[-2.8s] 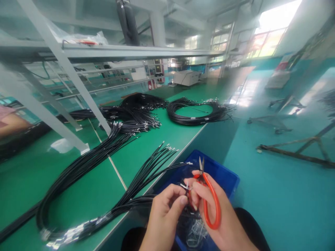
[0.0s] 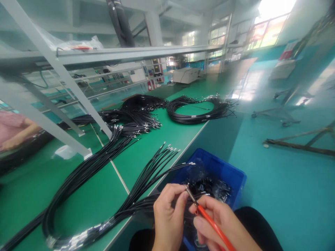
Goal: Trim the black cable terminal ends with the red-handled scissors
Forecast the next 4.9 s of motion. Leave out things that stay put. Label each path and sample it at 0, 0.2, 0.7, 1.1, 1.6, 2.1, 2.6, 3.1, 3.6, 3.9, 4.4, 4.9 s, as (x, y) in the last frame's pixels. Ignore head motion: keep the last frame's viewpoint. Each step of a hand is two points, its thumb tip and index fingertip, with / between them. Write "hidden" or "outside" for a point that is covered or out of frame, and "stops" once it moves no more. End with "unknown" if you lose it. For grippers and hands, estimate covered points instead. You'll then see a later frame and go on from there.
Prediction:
red-handled scissors: (204, 214) (203, 212) (202, 212) (218, 197) (216, 195) (218, 197) (217, 199) (210, 204) (209, 214) (209, 210) (214, 195) (213, 195)
black cable: (185, 189) (185, 188) (186, 188) (193, 191) (197, 197) (196, 197) (195, 196) (197, 197) (184, 193) (186, 194) (191, 196) (189, 196)
left hand: (185, 192)/(190, 192) (186, 192)/(190, 192) (187, 188)/(192, 188) (192, 194)/(195, 197) (196, 200)/(198, 208) (195, 200)/(197, 208) (193, 200)/(194, 208) (193, 199)/(196, 208) (184, 193)/(186, 200) (187, 196)/(189, 201) (190, 198)/(191, 205) (190, 197)/(191, 208)
right hand: (189, 217)/(192, 214) (190, 212)/(192, 213) (190, 225)/(195, 219) (203, 195)/(207, 182) (197, 192)/(205, 181) (199, 191)/(206, 183) (200, 191)/(206, 181) (202, 194)/(205, 186) (211, 231)/(200, 219) (206, 223)/(197, 215) (195, 194)/(202, 184) (196, 195)/(200, 183)

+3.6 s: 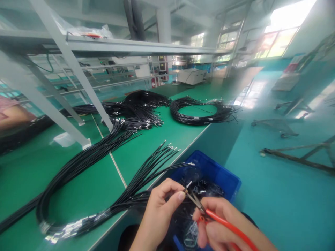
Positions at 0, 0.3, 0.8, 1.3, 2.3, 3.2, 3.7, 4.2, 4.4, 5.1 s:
red-handled scissors: (208, 214) (208, 211) (215, 196) (214, 196) hidden (189, 212) (217, 190) (228, 193) (223, 192) (210, 191)
black cable: (184, 191) (186, 193) (190, 195) (189, 195) (183, 193) hidden hidden hidden hidden hidden
black cable: hidden hidden hidden hidden hidden (151, 177) (165, 178) (200, 198) (198, 198) (190, 193)
left hand: (185, 191)/(186, 198) (187, 195)/(188, 200) (190, 197)/(190, 203) (190, 196)/(190, 206) (185, 195)/(184, 200) (157, 186)/(159, 187) (162, 186)/(165, 180) (200, 202)/(197, 206) (202, 203)/(195, 208) (194, 193)/(193, 198)
right hand: (210, 230)/(198, 219) (205, 222)/(196, 214) (196, 193)/(202, 184) (196, 194)/(201, 183) unknown

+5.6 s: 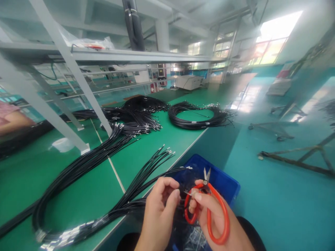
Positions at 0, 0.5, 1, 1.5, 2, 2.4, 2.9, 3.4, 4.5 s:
red-handled scissors: (207, 192) (206, 191) (208, 198) (206, 212) (197, 211) (199, 210) (202, 212) (200, 222) (216, 204)
black cable: (181, 190) (187, 195) (186, 193) (181, 188) (185, 190) (186, 189) (186, 189) (187, 187) (188, 193)
left hand: (181, 191)/(184, 192) (188, 201)/(190, 205) (188, 198)/(187, 204) (183, 191)/(184, 192) (185, 193)/(187, 194) (186, 192)/(189, 193) (186, 193)/(189, 195) (187, 191)/(191, 189) (187, 195)/(187, 201)
right hand: (197, 191)/(199, 183) (195, 188)/(194, 182) (193, 190)/(199, 179) (194, 206)/(197, 192) (182, 213)/(184, 209) (185, 209)/(187, 211) (189, 212)/(190, 214) (192, 231)/(194, 221) (201, 206)/(201, 191)

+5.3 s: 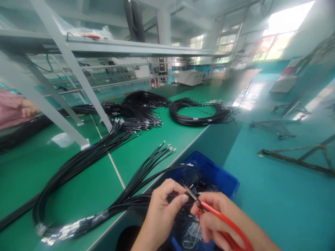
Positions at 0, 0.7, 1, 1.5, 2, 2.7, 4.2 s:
red-handled scissors: (206, 208) (188, 205) (185, 230) (213, 202) (224, 194) (215, 192) (206, 190)
black cable: hidden (144, 178) (140, 178) (196, 199) (197, 200) (195, 199) (186, 192)
left hand: (187, 195)/(186, 200) (148, 184)/(151, 185) (138, 182)/(139, 187) (188, 201)/(195, 197) (195, 203)/(197, 212) (195, 203)/(198, 209) (187, 198)/(191, 203)
right hand: (199, 220)/(193, 213) (186, 204)/(185, 198) (190, 238)/(184, 232) (197, 197)/(202, 187) (207, 191)/(213, 181) (202, 188)/(204, 181) (196, 186)/(196, 181)

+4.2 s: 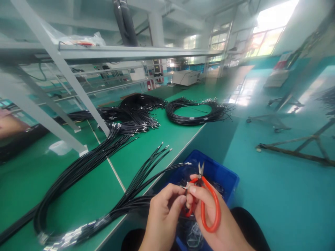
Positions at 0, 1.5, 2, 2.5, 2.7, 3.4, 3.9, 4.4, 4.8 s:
red-handled scissors: (203, 187) hidden (193, 208) (199, 214) (198, 211) (212, 202) (211, 193) (200, 207) (206, 213)
black cable: (184, 190) (175, 184) (181, 187) (182, 186) (183, 188) (187, 187) (192, 192) (190, 194) (182, 189)
left hand: (185, 196)/(189, 200) (177, 188)/(178, 188) (183, 191)/(185, 192) (183, 189)/(183, 191) (184, 191)/(185, 194) (186, 190)/(187, 193) (189, 194)/(191, 203) (188, 196)/(190, 203) (182, 190)/(182, 194)

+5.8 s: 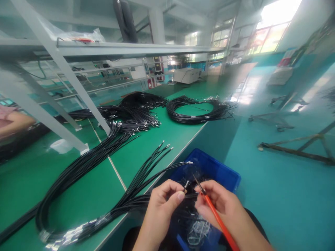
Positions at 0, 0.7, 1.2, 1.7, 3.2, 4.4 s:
red-handled scissors: (210, 204) (199, 195) (212, 195) (209, 192) (201, 189) (201, 184)
black cable: hidden (158, 174) (174, 175) (188, 193) (184, 189) (181, 188)
left hand: (184, 194)/(183, 197) (162, 179)/(165, 179) (172, 179)/(174, 175) (187, 197)/(185, 201) (185, 189)/(185, 195) (182, 194)/(183, 198)
right hand: (194, 209)/(196, 195) (194, 192)/(193, 182) (200, 188)/(202, 181) (193, 190)/(199, 178) (188, 188)/(193, 180) (187, 181)/(192, 173)

